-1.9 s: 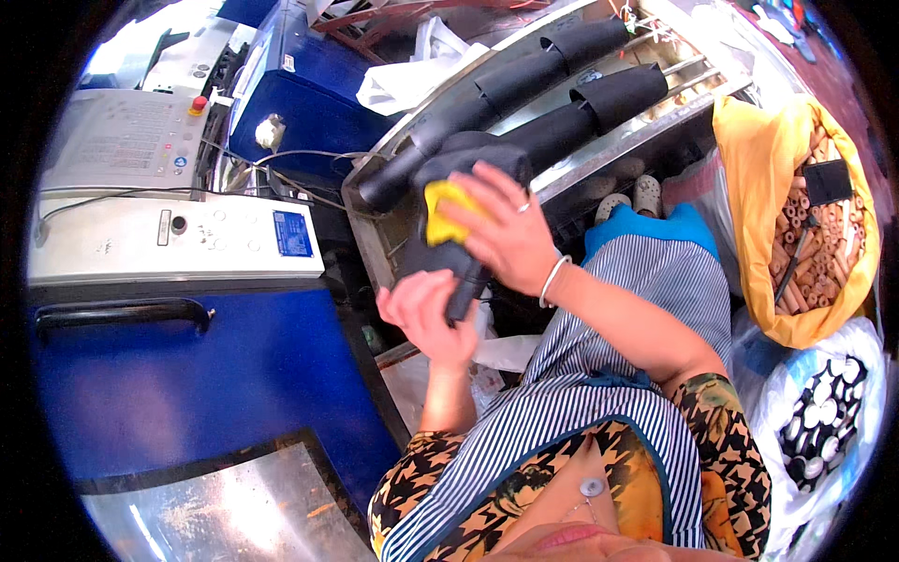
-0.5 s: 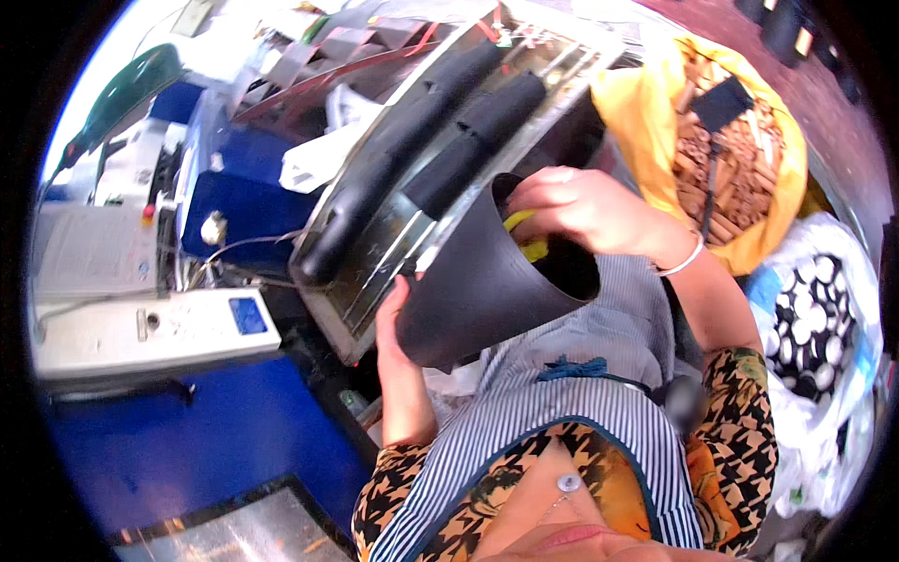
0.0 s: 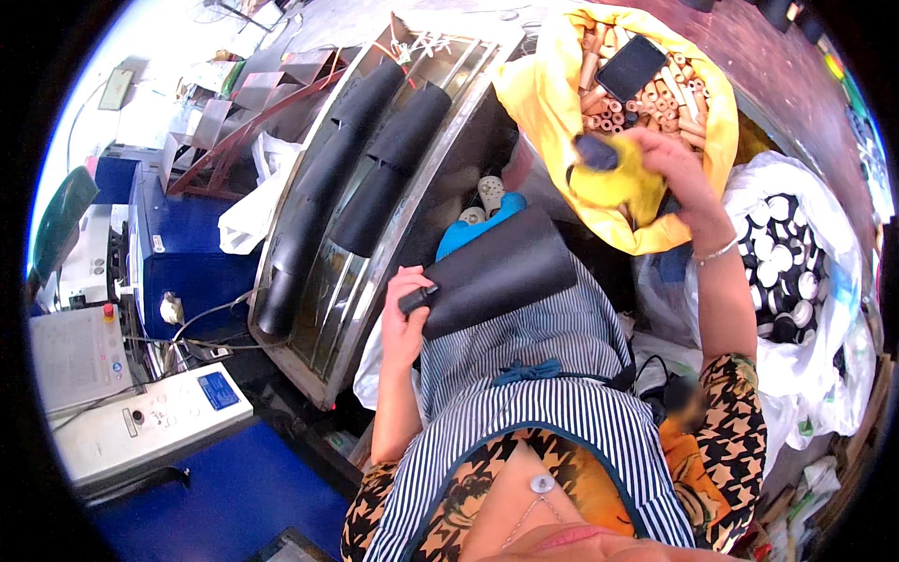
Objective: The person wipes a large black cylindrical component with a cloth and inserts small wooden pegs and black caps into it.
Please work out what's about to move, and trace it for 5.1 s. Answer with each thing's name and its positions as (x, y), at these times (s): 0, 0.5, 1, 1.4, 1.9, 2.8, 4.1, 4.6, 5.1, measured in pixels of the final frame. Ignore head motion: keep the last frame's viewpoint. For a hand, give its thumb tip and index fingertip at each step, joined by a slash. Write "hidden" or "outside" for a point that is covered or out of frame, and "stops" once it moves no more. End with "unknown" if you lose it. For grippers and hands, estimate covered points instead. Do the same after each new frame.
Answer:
black plastic jug body with handle stub: (499, 271) (491, 272) (478, 284) (510, 268) (523, 265) (462, 220) (429, 232) (425, 231) (410, 198)
yellow and grey wiping cloth: (615, 176) (662, 174) stops
hollow wooden peg: hidden hidden (488, 310) (471, 317) (450, 324) (429, 268) (414, 285) (412, 291) (423, 283)
black and white cap: hidden hidden hidden hidden hidden hidden (480, 249) (493, 219) hidden
left hand: (428, 307)/(419, 289) (379, 297)/(414, 292) (396, 289)/(429, 300) (413, 304)/(441, 313) (415, 299)/(429, 309) (440, 273)/(446, 273) (426, 282)/(442, 283) (426, 276)/(442, 273) (459, 273)/(454, 263)
right hand: (629, 167)/(606, 153) (604, 138)/(604, 127) (497, 311)/(483, 286) (478, 331)/(473, 324) (438, 319)/(459, 310) (744, 259)/(747, 262) (516, 264)/(473, 241) (472, 315)/(476, 224) (519, 234)/(497, 237)

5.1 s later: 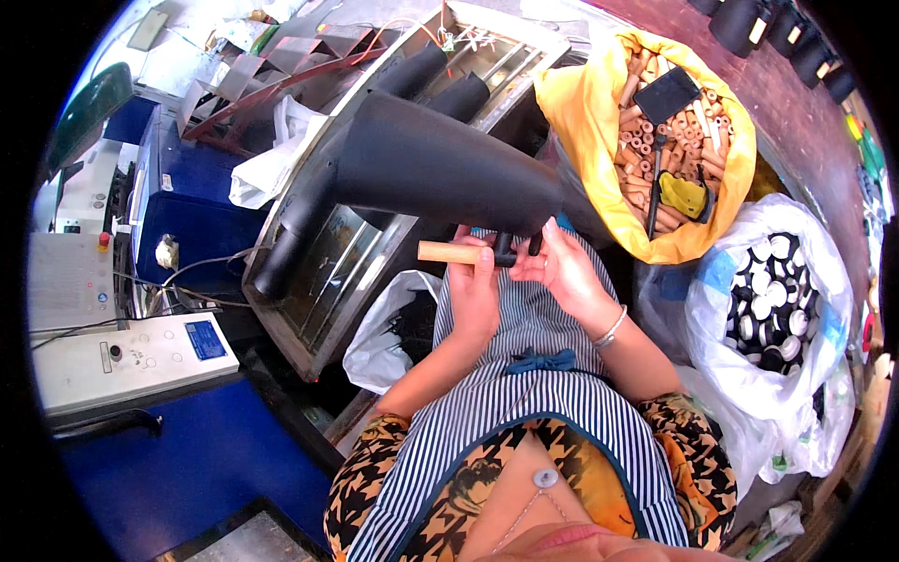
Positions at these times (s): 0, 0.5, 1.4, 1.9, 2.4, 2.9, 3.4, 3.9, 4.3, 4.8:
black plastic jug body with handle stub: (449, 169) (639, 123) (458, 226) (460, 225) (515, 273) (486, 291) (458, 330) (516, 259) (464, 316) (526, 265)
hollow wooden peg: (448, 253) (613, 226) (406, 216) (407, 207) (418, 248) (430, 215) (455, 247) (425, 209) (460, 237) (558, 329)
round black base cap: hidden hidden hidden hidden (611, 243) (603, 304) (584, 358) (623, 226) (593, 321) (613, 249)
left hand: (486, 249)/(482, 239) (595, 255)/(587, 214) (424, 254)/(424, 229) (419, 242)/(417, 224) (409, 277)/(410, 251) (408, 225)/(426, 221) (439, 245)/(454, 252) (403, 229)/(420, 218) (439, 241)/(458, 245) (510, 345)/(512, 333)
right hand: (548, 222)/(524, 224) (639, 230)/(620, 217) (672, 426)/(696, 415) (659, 399)/(667, 388) (622, 292)/(619, 237) (585, 382)/(599, 313) (592, 447)/(573, 412) (635, 265)/(618, 207) (612, 422)/(590, 384) (595, 217)/(577, 212)

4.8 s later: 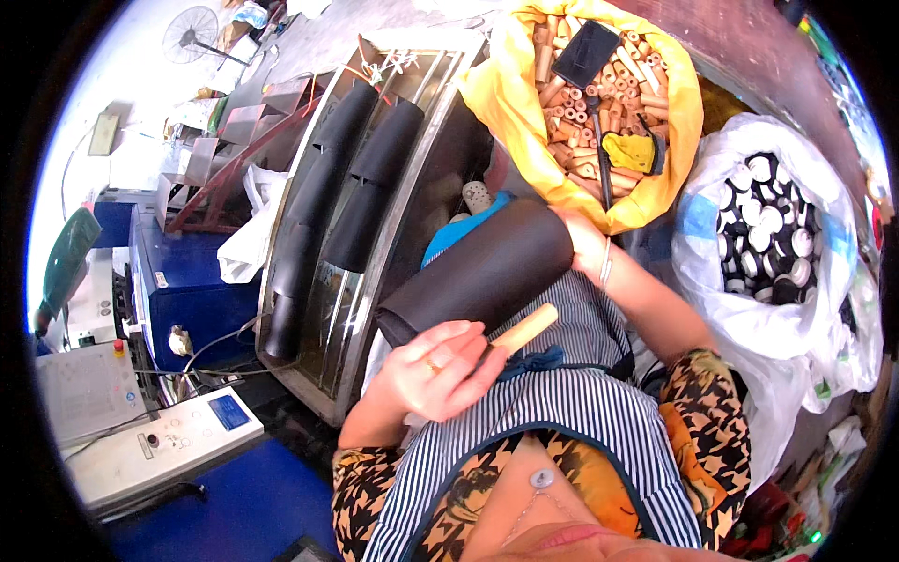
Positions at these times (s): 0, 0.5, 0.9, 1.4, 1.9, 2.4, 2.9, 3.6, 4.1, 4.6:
black plastic jug body with handle stub: (478, 277) (593, 251) (754, 39) outside stops
hollow wooden peg: (525, 330) (711, 142) (763, 68) outside stops
left hand: (476, 358)/(472, 348) (466, 260)/(436, 228) (475, 268)/(469, 252) (467, 261)/(462, 252) (475, 260)/(469, 252) (458, 265)/(452, 257) (457, 263)/(451, 256) (462, 256)/(459, 247) (465, 256)/(448, 235) (474, 255)/(456, 236)
right hand: (543, 206)/(524, 206) (624, 228)/(628, 221) (777, 54)/(773, 61) (654, 35)/(654, 18) (508, 299)/(504, 290) (495, 296)/(491, 289) (496, 292)/(494, 286) (507, 290)/(497, 282) stops

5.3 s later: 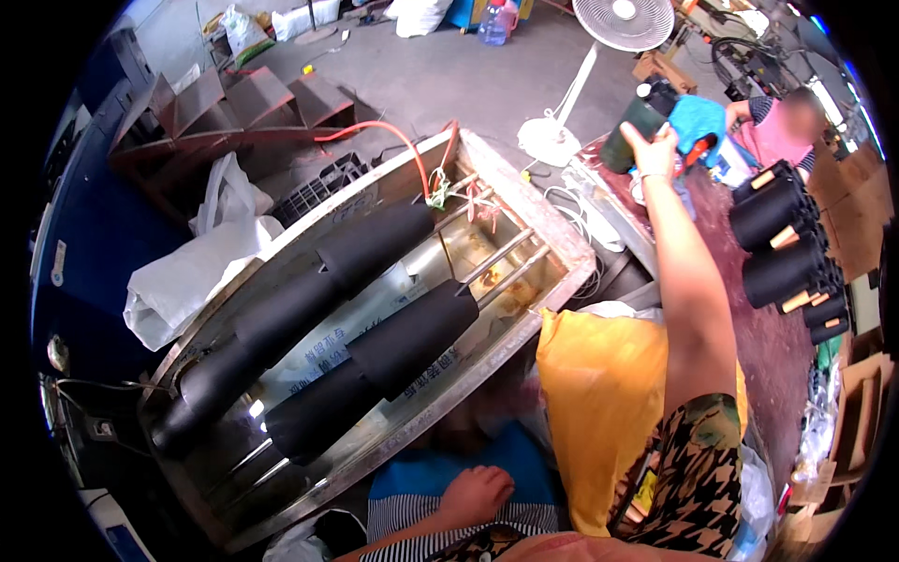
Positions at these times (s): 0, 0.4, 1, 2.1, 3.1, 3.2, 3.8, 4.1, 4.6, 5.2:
dark green flip-top water bottle: (636, 126) (635, 129) outside hidden hidden hidden hidden hidden hidden hidden
left hand: (509, 491)/(506, 485) (522, 492)/(521, 479) outside (476, 523)/(475, 515) (476, 520)/(471, 509) (476, 518)/(471, 506) (480, 526)/(472, 514) (473, 518)/(471, 505) stops
right hand: (616, 124)/(662, 125) (615, 127)/(647, 128) outside/(504, 553) unknown

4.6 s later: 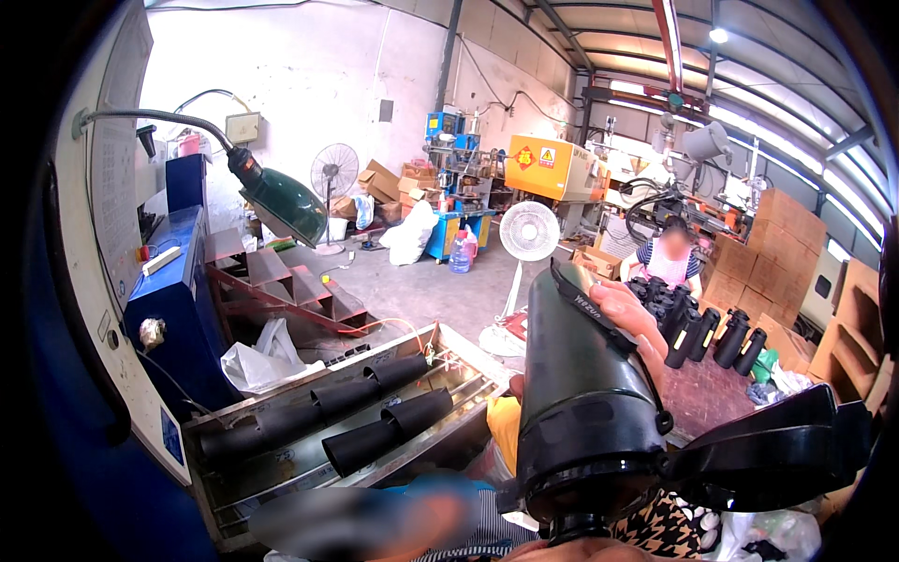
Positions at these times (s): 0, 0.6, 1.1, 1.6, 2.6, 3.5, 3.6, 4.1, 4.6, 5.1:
dark green flip-top water bottle: (590, 398) (606, 409) (613, 410) (601, 428) (510, 427) (519, 306) (537, 303) (508, 309) stops
left hand: (460, 510)/(458, 505) (459, 511)/(457, 504) (458, 512)/(457, 504) (460, 517)/(458, 508) (471, 443)/(477, 420) (484, 502)/(478, 500) (487, 502)/(482, 501) (462, 474)/(462, 465) outside outside
right hand: (512, 373)/(629, 330) (514, 387)/(665, 342) (517, 389)/(681, 351) (540, 413)/(627, 356) (490, 484)/(499, 447) (514, 309)/(536, 304) (528, 314)/(547, 308) (461, 427)/(458, 412) (400, 548)/(396, 544) (409, 547)/(401, 541)

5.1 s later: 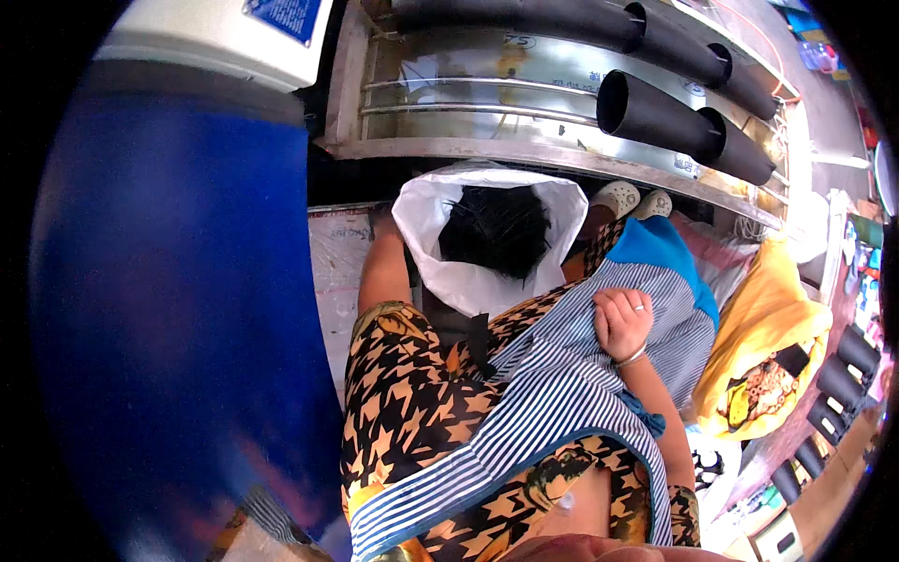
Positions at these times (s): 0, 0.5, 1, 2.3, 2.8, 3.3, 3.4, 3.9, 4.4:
black plastic jug shell: (382, 257) (369, 268) (428, 207) (499, 77) (533, 87) (532, 88) (502, 86) (560, 98) (560, 98)
left hand: (407, 223)/(403, 218) (364, 272)/(359, 276) (347, 199)/(363, 192) (425, 78)/(425, 79) (488, 59)/(470, 50) outside (453, 33)/(424, 35) (571, 24)/outside (715, 58)/(706, 51)
right hand: (599, 308)/(600, 296) (594, 302)/(595, 292) (530, 324)/(525, 280) (628, 284)/(632, 281) (626, 298)/(632, 292) (629, 308)/(636, 300) (627, 312)/(634, 305) (625, 309)/(632, 302) (568, 315)/(573, 296)

